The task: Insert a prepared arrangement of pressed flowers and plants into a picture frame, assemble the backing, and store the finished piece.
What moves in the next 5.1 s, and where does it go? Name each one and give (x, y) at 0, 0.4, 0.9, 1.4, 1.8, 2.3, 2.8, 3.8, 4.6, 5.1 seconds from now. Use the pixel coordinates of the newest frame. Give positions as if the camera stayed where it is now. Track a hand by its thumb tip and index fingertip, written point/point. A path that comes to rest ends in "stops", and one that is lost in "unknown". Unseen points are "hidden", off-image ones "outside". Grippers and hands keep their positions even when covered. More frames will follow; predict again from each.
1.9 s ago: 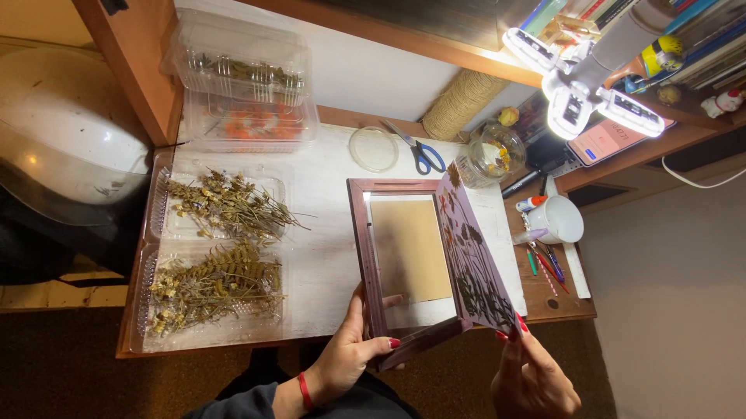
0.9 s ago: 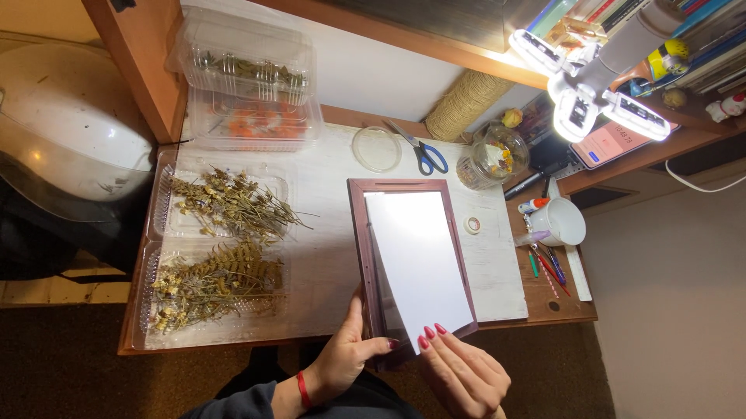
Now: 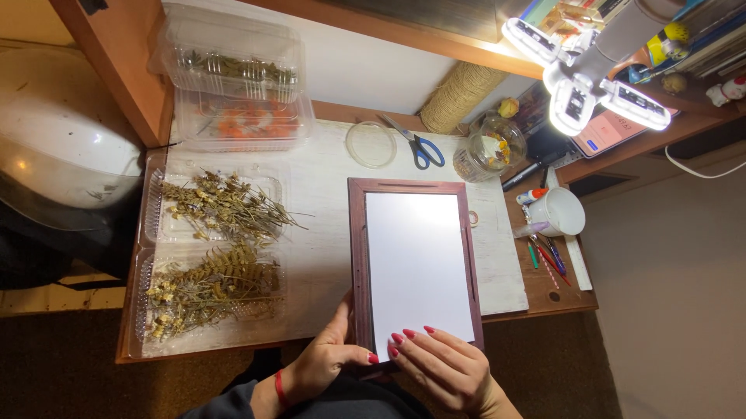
dark wooden picture frame: (414, 275) (414, 280) (408, 282) (418, 291) (420, 294) (400, 285) (302, 256) (317, 254) (364, 271) (364, 275)
white sheet with pressed flowers: (418, 272) (418, 280) (412, 281) (421, 292) (422, 295) (403, 285) (305, 256) (321, 254) (325, 270) hidden
tan backing board: (409, 249) (409, 249) (409, 249) (409, 249) (409, 249) (409, 249) (409, 249) (414, 247) (381, 269) (361, 275)
left hand: (366, 356)/(366, 284) (358, 365)/(370, 292) (352, 368)/(363, 291) (356, 387)/(366, 298) (353, 389)/(365, 303) (342, 374)/(353, 301) (272, 356)/(258, 286) (289, 348)/(281, 279) (324, 365)/(321, 283) (322, 371)/(322, 291)
right hand: (397, 369)/(393, 347) (400, 356)/(391, 336) (391, 356)/(384, 326) (390, 314)/(391, 264) (378, 295)/(381, 238) (441, 278)/(461, 241) (386, 288)/(444, 238) (419, 264)/(451, 238) (429, 275)/(438, 243) (413, 274)/(424, 245)

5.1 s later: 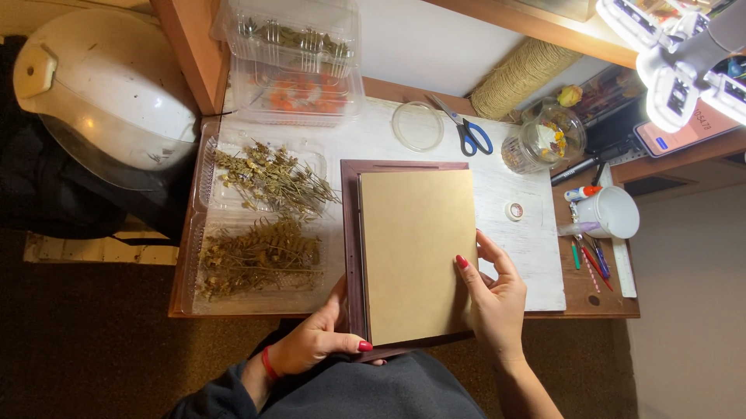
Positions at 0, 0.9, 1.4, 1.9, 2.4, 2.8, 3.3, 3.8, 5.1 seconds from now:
dark wooden picture frame: (408, 256) (400, 249) (405, 249) (409, 254) (413, 266) (420, 251) (434, 237) (436, 231) (441, 226)
tan backing board: (420, 256) (409, 250) (417, 247) (424, 253) (427, 266) (436, 251) (448, 233) (448, 226) (447, 220)
left hand: (363, 345)/(364, 268) (360, 337)/(361, 259) (366, 322)/(363, 260) (367, 317)/(364, 266) (365, 300)/(359, 295) (377, 253)/(378, 251) (398, 255)/(387, 229) (404, 253)/(388, 227) (440, 219)/(414, 172)
right hand: (460, 261)/(473, 232) (458, 267)/(481, 234) (458, 290)/(457, 260) (459, 303)/(461, 272) (457, 316)/(465, 284) (464, 283)/(464, 269) (480, 253)/(478, 247) (475, 252)/(483, 240) (469, 191)/(484, 168)

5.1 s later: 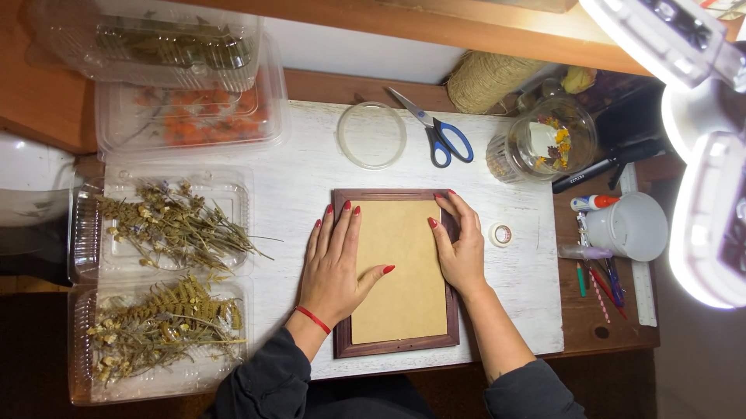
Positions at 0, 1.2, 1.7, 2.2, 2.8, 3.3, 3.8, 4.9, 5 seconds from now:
left hand: (389, 268)/(353, 209) (418, 289)/(392, 230) (417, 289)/(397, 232) (425, 302)/(412, 235) (423, 303)/(410, 236) (421, 304)/(402, 242) (421, 308)/(396, 236) (415, 305)/(405, 251) (416, 306)/(405, 250)
right hand: (432, 223)/(450, 193) (415, 243)/(419, 216) (418, 242)/(420, 217) (425, 252)/(458, 221) (430, 247)/(438, 240) (404, 242)/(434, 197) (346, 231)/(376, 171) (400, 322)/(436, 260) (397, 337)/(437, 271)

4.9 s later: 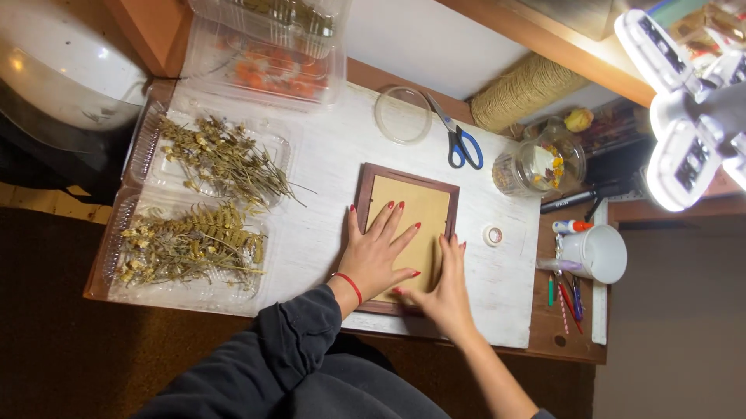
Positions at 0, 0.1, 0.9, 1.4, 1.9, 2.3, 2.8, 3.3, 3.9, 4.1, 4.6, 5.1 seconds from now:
dark wooden picture frame: (402, 240) (402, 240) (402, 240) (395, 250) (369, 259) (355, 261) (385, 216) (379, 149) (386, 142) (386, 141) (388, 140) (392, 140)
white sheet with pressed flowers: hidden hidden hidden hidden (373, 258) (359, 259) (386, 219) (379, 151) (388, 145) (387, 144) (390, 143) (395, 145)
left hand: (417, 272)/(417, 224) (417, 273)/(416, 224) (418, 272)/(419, 222) (371, 237)/(345, 215) (334, 215)/(337, 202) (309, 214)/(329, 214) (315, 190)/(341, 181) (320, 127)/(331, 121) (324, 114)/(335, 112) (327, 112)/(338, 112) (332, 111)/(345, 111) (335, 111)/(348, 114)
right hand: (401, 286)/(442, 237) (394, 299)/(440, 247) (399, 299)/(459, 252) (439, 280)/(462, 261) (361, 368)/(382, 333) (465, 286)/(467, 265) (441, 245)/(429, 237) (433, 182)/(424, 168) (439, 181)/(429, 166) (440, 181)/(430, 167) (443, 180)/(434, 167) (448, 183)/(438, 169)

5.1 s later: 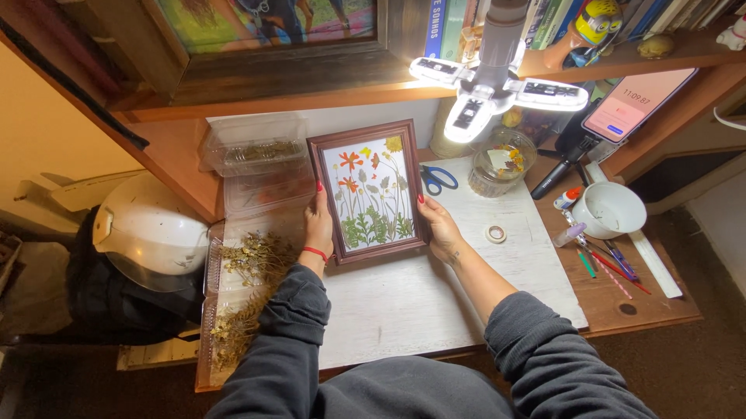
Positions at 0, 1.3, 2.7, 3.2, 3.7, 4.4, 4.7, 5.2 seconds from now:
right hand: (419, 201)/(409, 195) (382, 275)/(385, 244) unknown

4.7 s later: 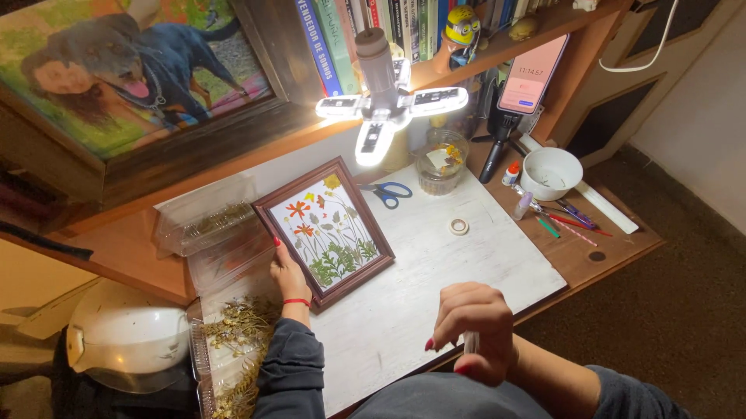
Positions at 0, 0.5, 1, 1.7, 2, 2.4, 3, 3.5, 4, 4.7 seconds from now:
dark wooden picture frame: (324, 233) (322, 233) (341, 238) (354, 240) (351, 240) (358, 245) (398, 281) (395, 290) (395, 289) (398, 294)
white sheet with pressed flowers: (325, 233) (323, 233) (342, 238) (355, 240) (352, 240) (359, 245) hidden hidden hidden hidden
left hand: (277, 243)/(292, 239) (276, 242)/(291, 239) (289, 243)/(304, 240) (304, 247)/(319, 245) (301, 250)/(316, 246) (308, 249)/(323, 248) (341, 310)/(349, 293) (352, 327)/(356, 306) (354, 326)/(357, 303) (366, 334)/(363, 306)
right hand: (459, 365)/(441, 346) (462, 301)/(451, 301) (436, 229)/(427, 229) (406, 231)/(398, 219) (403, 231)/(396, 221) (405, 235)/(399, 225) (430, 263)/(427, 249) (435, 267)/(420, 260) (433, 270)/(415, 259) (441, 283)/(416, 266)

